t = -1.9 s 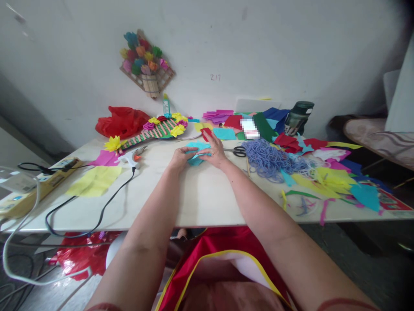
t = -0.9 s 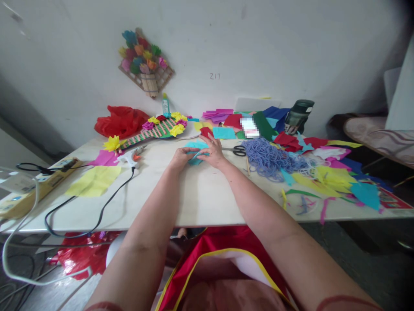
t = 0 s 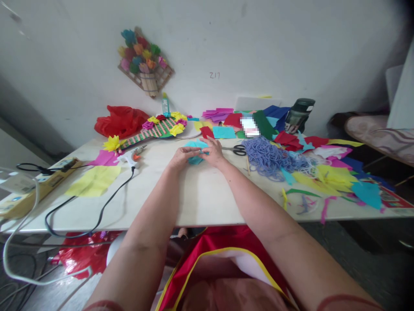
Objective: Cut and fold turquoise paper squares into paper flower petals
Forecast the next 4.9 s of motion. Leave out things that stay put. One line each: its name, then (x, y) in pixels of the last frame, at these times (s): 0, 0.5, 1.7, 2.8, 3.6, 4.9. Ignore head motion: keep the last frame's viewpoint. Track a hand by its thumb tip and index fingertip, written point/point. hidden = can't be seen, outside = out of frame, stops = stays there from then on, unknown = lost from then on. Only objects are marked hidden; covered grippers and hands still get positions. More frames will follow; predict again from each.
left hand: (199, 153)/(200, 150) (199, 152)/(198, 150) (200, 152)/(199, 151) (202, 154)/(193, 136) (201, 156)/(196, 160) (198, 148)/(197, 151)
right hand: (198, 155)/(200, 157) (200, 154)/(200, 154) (204, 150)/(207, 145) (202, 153)/(206, 151) (203, 150)/(210, 151) (202, 152)/(208, 154)

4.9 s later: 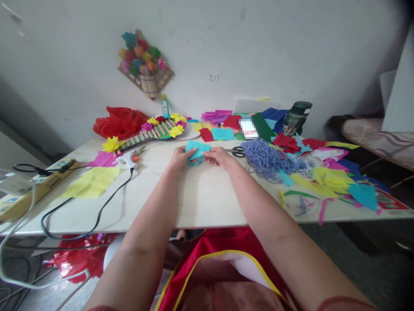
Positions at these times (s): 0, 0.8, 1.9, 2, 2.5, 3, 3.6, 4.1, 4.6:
left hand: (197, 150)/(196, 152) (199, 150)/(197, 154) (203, 156)/(201, 157) (203, 156)/(200, 157) (202, 157)/(199, 159) (202, 156)/(200, 157) (199, 156)/(197, 157) stops
right hand: (201, 153)/(207, 156) (199, 156)/(201, 158) (201, 155)/(207, 156) (201, 154)/(207, 156) (200, 152)/(205, 156) (200, 157)/(206, 156) (200, 156)/(205, 154) (201, 156)/(201, 153) (201, 154)/(199, 152)

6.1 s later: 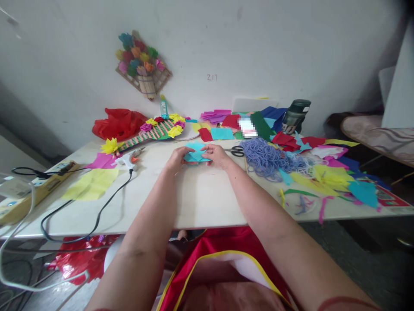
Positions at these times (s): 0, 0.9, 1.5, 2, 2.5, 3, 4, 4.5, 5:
left hand: (192, 149)/(194, 151) (198, 155)/(194, 157) (199, 155)/(196, 157) (201, 155)/(198, 157) (198, 152)/(194, 158) (200, 154)/(196, 159) (200, 158)/(196, 157) (199, 157)/(197, 156) (195, 156)/(196, 153)
right hand: (199, 155)/(202, 151) (204, 145)/(204, 152) (201, 152)/(208, 156) (199, 154)/(205, 157) (199, 155)/(206, 157) (198, 155)/(203, 158) (199, 155)/(203, 155) (200, 154)/(203, 153) (202, 154)/(201, 151)

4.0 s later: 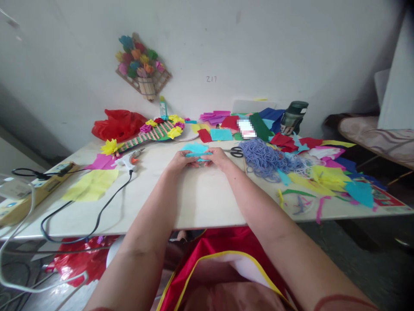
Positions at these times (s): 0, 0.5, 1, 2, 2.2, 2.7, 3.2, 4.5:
left hand: (200, 158)/(196, 158) (198, 157)/(196, 156) (195, 156)/(196, 153) (189, 153)/(195, 152) (191, 156)/(196, 153) (193, 153)/(195, 155) (200, 158)/(195, 162) (199, 153)/(195, 157)
right hand: (198, 156)/(203, 155) (199, 155)/(202, 154) (202, 155)/(201, 151) (206, 149)/(203, 152) (203, 150)/(204, 153) (202, 155)/(201, 152) (199, 155)/(199, 154) (203, 146)/(202, 153)

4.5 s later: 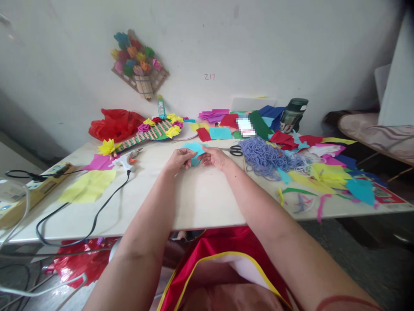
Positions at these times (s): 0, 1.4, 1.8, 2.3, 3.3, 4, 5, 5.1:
narrow turquoise paper strip: hidden hidden (208, 144) (207, 145) (210, 146) (205, 153) (201, 149) (205, 138)
left hand: (198, 153)/(193, 157) (206, 157)/(200, 160) (203, 155)/(197, 160) (205, 155)/(199, 160) (204, 156)/(198, 159) (200, 158)/(197, 159) (191, 146)/(187, 151) (189, 145)/(187, 150)
right hand: (201, 145)/(200, 152) (201, 151)/(204, 155) (201, 147)/(204, 152) (200, 151)/(204, 155) (201, 149)/(203, 151) (207, 144)/(213, 149) (210, 147)/(212, 149) (215, 144)/(215, 145)

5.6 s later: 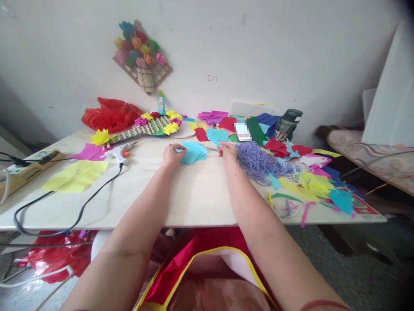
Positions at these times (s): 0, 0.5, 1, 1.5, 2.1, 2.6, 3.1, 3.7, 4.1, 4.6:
turquoise paper sheet: (192, 153) (192, 153) (190, 152) (188, 152) (190, 149) (194, 155) (194, 157) (195, 159) (194, 162) (195, 163)
left hand: (185, 151)/(185, 150) (182, 151)/(182, 151) (179, 150)/(180, 146) (179, 150)/(180, 146) (171, 135)/(173, 142) (189, 152)/(187, 140) (191, 153)/(191, 149) (191, 153)/(191, 151) (190, 149)/(189, 153) (192, 159)/(189, 157)
right hand: (220, 146)/(220, 144) (222, 147)/(219, 144) (204, 154)/(198, 151) (193, 158)/(189, 159) (205, 143)/(207, 144) (203, 144)/(203, 147) (202, 152)/(196, 144) (201, 146)/(200, 148) (198, 153)/(201, 152) (198, 156)/(200, 154)

